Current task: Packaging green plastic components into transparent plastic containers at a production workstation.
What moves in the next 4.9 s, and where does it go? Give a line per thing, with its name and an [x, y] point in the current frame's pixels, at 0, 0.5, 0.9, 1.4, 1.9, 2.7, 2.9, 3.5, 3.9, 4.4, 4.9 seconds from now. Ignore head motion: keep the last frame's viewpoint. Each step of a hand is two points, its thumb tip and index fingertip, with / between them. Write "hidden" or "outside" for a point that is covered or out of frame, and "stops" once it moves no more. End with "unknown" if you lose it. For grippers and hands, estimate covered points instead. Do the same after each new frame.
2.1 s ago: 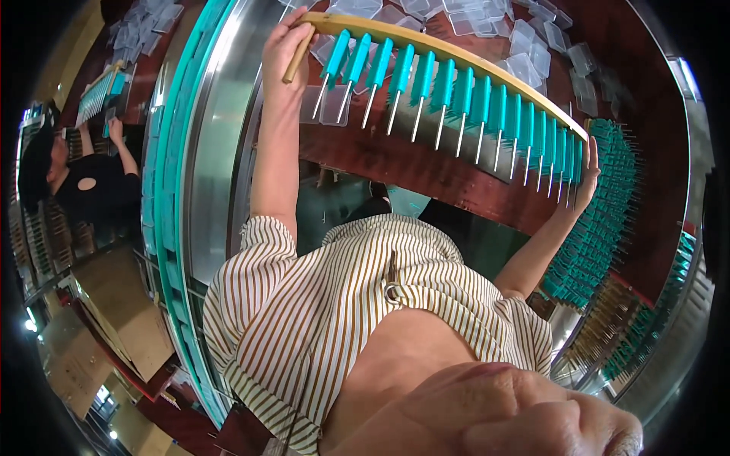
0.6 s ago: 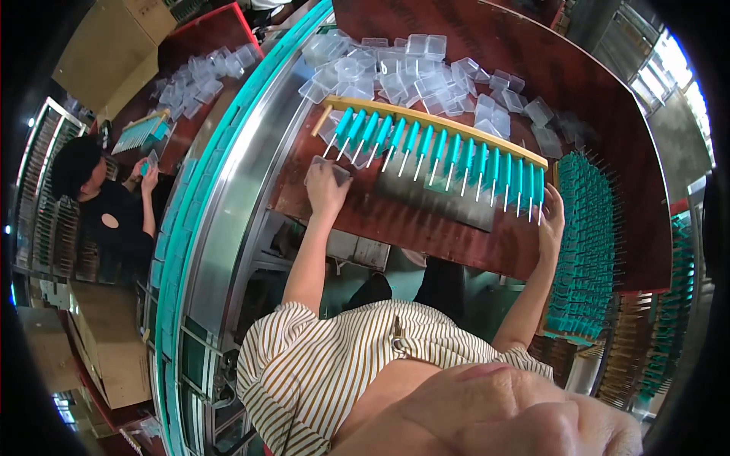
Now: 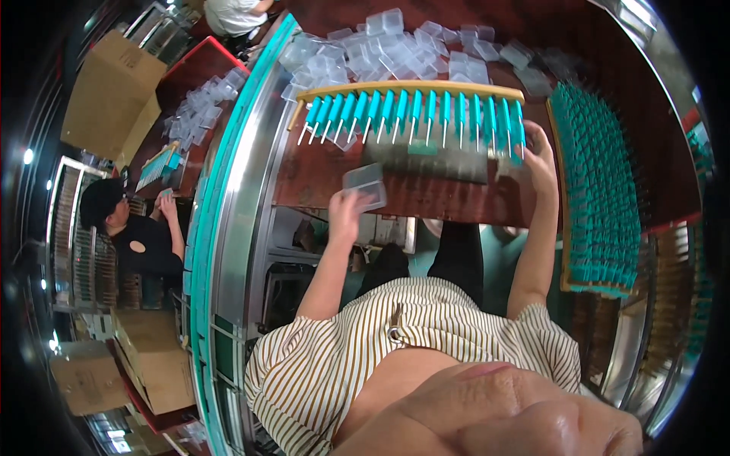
clear hinged plastic box: [364, 188] [500, 177] [498, 179] [479, 177] [476, 184] [482, 191] [474, 193] [430, 214] [402, 224] [369, 240] [241, 230]
bunch of green plastic picks: [518, 131] [517, 140] [499, 184] [480, 187] [477, 193] hidden hidden hidden hidden hidden hidden
bunch of green plastic picks: [504, 122] [504, 122] [504, 122] [508, 116] [509, 126] [479, 204] hidden hidden hidden hidden hidden
left hand: [355, 193]/[356, 189] [490, 163]/[501, 167] [479, 160]/[500, 165] [468, 168]/[477, 173] [465, 173]/[477, 177] [478, 186]/[484, 183] [470, 186]/[481, 184] [406, 189]/[430, 195] [392, 213]/[395, 200] [376, 237]/[370, 222] [259, 229]/[242, 221]
right hand: [515, 145]/[521, 123] [513, 155]/[515, 138] [501, 189]/[509, 169] [522, 125]/[521, 111] [517, 127]/[514, 115] [482, 211]/[488, 193] [470, 212]/[475, 191] [449, 210]/[443, 190] [420, 226]/[412, 208] [394, 234]/[378, 223] [390, 217]/[375, 207]

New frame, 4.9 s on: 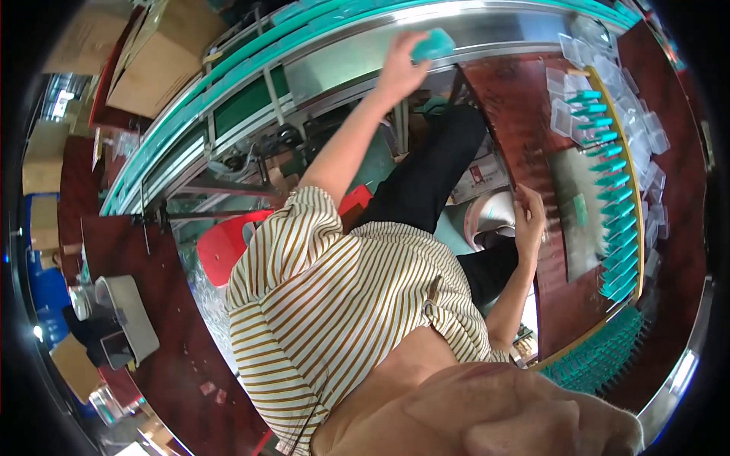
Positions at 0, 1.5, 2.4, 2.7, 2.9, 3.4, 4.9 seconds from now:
clear hinged plastic box: [432, 47] [426, 30] stops
clear hinged plastic box: [565, 119] [564, 222] [577, 273] [573, 262] [573, 261] [567, 272] [550, 224]
bunch of green plastic picks: hidden [611, 290] [565, 271] [560, 259] [561, 259] [556, 273] hidden
bunch of green plastic picks: [644, 277] [644, 277] [644, 277] [636, 287] [641, 287] [634, 308] hidden
left hand: [431, 63]/[429, 39] [556, 205]/[556, 202] [582, 250]/[576, 262] [574, 240]/[571, 251] [574, 241]/[572, 251] [571, 252]/[571, 258] [550, 186]/[553, 215]
right hand: [517, 204]/[521, 185] [605, 293]/[614, 287] [597, 289]/[609, 287] [615, 284]/[620, 276] [615, 285]/[620, 277] [595, 302]/[604, 296] [541, 231]/[558, 220]

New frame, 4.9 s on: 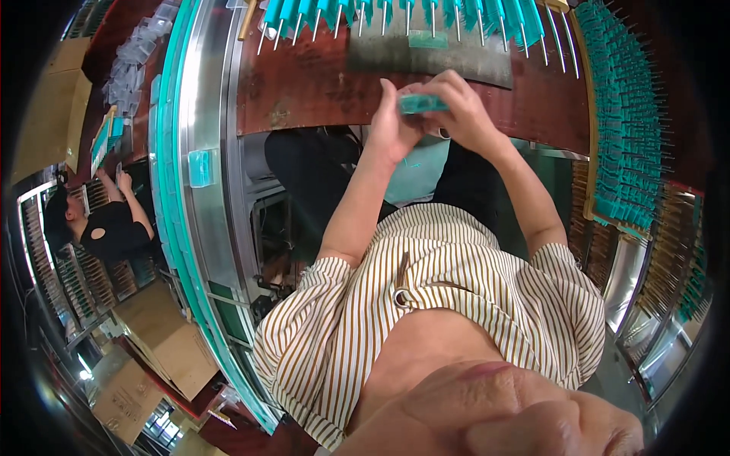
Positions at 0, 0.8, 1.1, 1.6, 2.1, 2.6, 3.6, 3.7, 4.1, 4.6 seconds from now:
clear hinged plastic box: [423, 104] [325, 126] [197, 205] [199, 183] stops
clear hinged plastic box: hidden hidden hidden hidden hidden [261, 2] [450, 85] [491, 76] [500, 86] [489, 80]
bunch of green plastic picks: [513, 17] [513, 17] [513, 17] [513, 17] [513, 17] [513, 17] [545, 37] [548, 37] [550, 93] [497, 87]
left hand: [382, 81]/[422, 84] [324, 137]/[306, 119] [214, 207]/[195, 209] [208, 191]/[191, 193] [229, 26]/[226, 19] outside [432, 71]/[436, 72] [479, 60]/[481, 63] [481, 60]/[499, 72] [463, 55]/[479, 63]
right hand: [432, 112]/[424, 88] [354, 118]/[332, 104] [345, 126]/[325, 117] [410, 105]/[399, 100] [464, 97]/[455, 92] [478, 106]/[471, 103] [533, 51]/[534, 26] [535, 50]/[535, 26] [526, 96]/[527, 66] [510, 77]/[512, 55]

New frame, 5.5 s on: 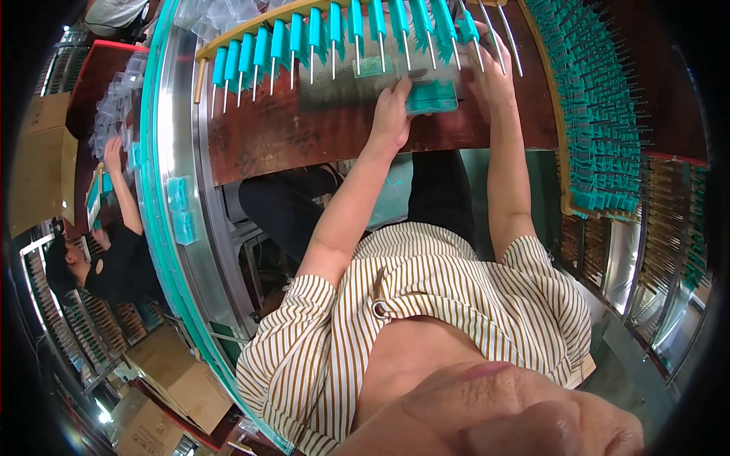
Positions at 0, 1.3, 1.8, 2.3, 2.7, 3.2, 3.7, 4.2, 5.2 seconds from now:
clear hinged plastic box: [431, 92] [429, 111] [349, 131] [334, 157] [285, 199] [187, 255] stops
clear hinged plastic box: hidden hidden hidden hidden hidden hidden [232, 73] [227, 80] [304, 101]
bunch of green plastic picks: [467, 28] [427, 134] hidden hidden hidden hidden hidden hidden hidden
left hand: [405, 78]/[421, 77] [417, 103]/[424, 102] [321, 125]/[347, 116] [319, 161]/[328, 141] [296, 205]/[281, 190] [201, 258]/[187, 253] [227, 74]/[224, 66] [229, 78]/[225, 74] [297, 110]/[296, 108]
right hand: [470, 45]/[468, 27] [436, 134]/[431, 107] [354, 132]/[341, 99] [354, 157]/[333, 142] [303, 191]/[276, 189] [301, 184]/[280, 174] [453, 105]/[446, 94] [469, 75]/[464, 66] [496, 50]/[487, 40]

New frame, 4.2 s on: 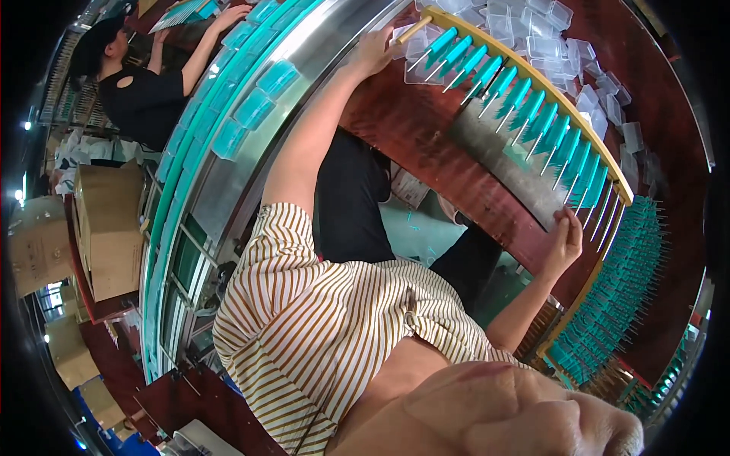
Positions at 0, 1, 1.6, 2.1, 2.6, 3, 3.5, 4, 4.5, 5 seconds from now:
clear hinged plastic box: [396, 42] [442, 126] [539, 218] [517, 202] [513, 202] [493, 196] [484, 200] [449, 193] [207, 182] [218, 167]
bunch of green plastic picks: hidden hidden [539, 225] [515, 209] [508, 213] hidden hidden hidden hidden hidden
bunch of green plastic picks: [574, 163] [574, 163] [574, 163] [587, 168] [536, 234] [488, 211] hidden hidden hidden hidden
left hand: [400, 43]/[399, 36] [434, 125]/[431, 121] [528, 192]/[536, 202] [508, 179]/[515, 186] [506, 188]/[511, 187] [486, 176]/[500, 185] [463, 171]/[481, 177] [449, 196]/[448, 175] [219, 185]/[204, 177] [297, 120]/[294, 111]
right hand: [563, 219]/[564, 210] [585, 214]/[584, 201] [535, 229]/[549, 211] [579, 175]/[584, 163] [533, 228]/[547, 216] [483, 211]/[494, 188] [481, 209]/[488, 189] [456, 200]/[459, 180] [400, 188]/[388, 159] [509, 204]/[509, 191]

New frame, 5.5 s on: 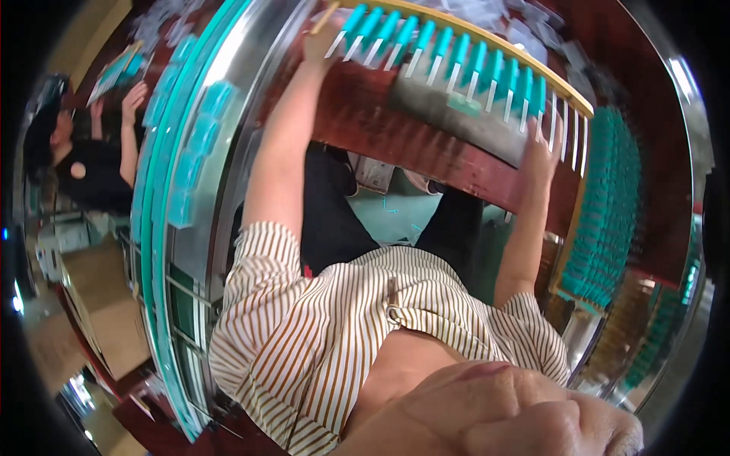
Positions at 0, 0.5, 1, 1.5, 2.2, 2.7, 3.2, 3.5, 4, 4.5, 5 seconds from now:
clear hinged plastic box: [333, 43] [325, 95] [475, 146] [462, 131] [433, 138] [425, 148] [410, 151] [370, 165] [160, 286] [156, 267] [154, 242]
bunch of green plastic picks: hidden [522, 94] [498, 154] [461, 140] [434, 151] hidden hidden hidden hidden hidden hidden
bunch of green plastic picks: [520, 85] [520, 85] [520, 85] [526, 83] [486, 171] [420, 175] hidden hidden hidden hidden hidden
left hand: [314, 39]/[315, 35] [312, 104]/[311, 91] [458, 125]/[469, 129] [441, 115]/[455, 120] [416, 128]/[425, 126] [401, 132]/[425, 134] [370, 142]/[400, 140] [378, 170]/[365, 146] [181, 283]/[158, 276] [168, 273]/[152, 260] [158, 220]/[142, 218]
right hand: [522, 108]/[536, 93] [518, 111]/[522, 89] [495, 157]/[502, 132] [518, 98]/[521, 86] [474, 165]/[480, 141] [426, 161]/[431, 124] [412, 167]/[406, 142] [383, 165]/[373, 150] [274, 209]/[245, 191] [304, 172]/[292, 170] [234, 120]/[214, 114]

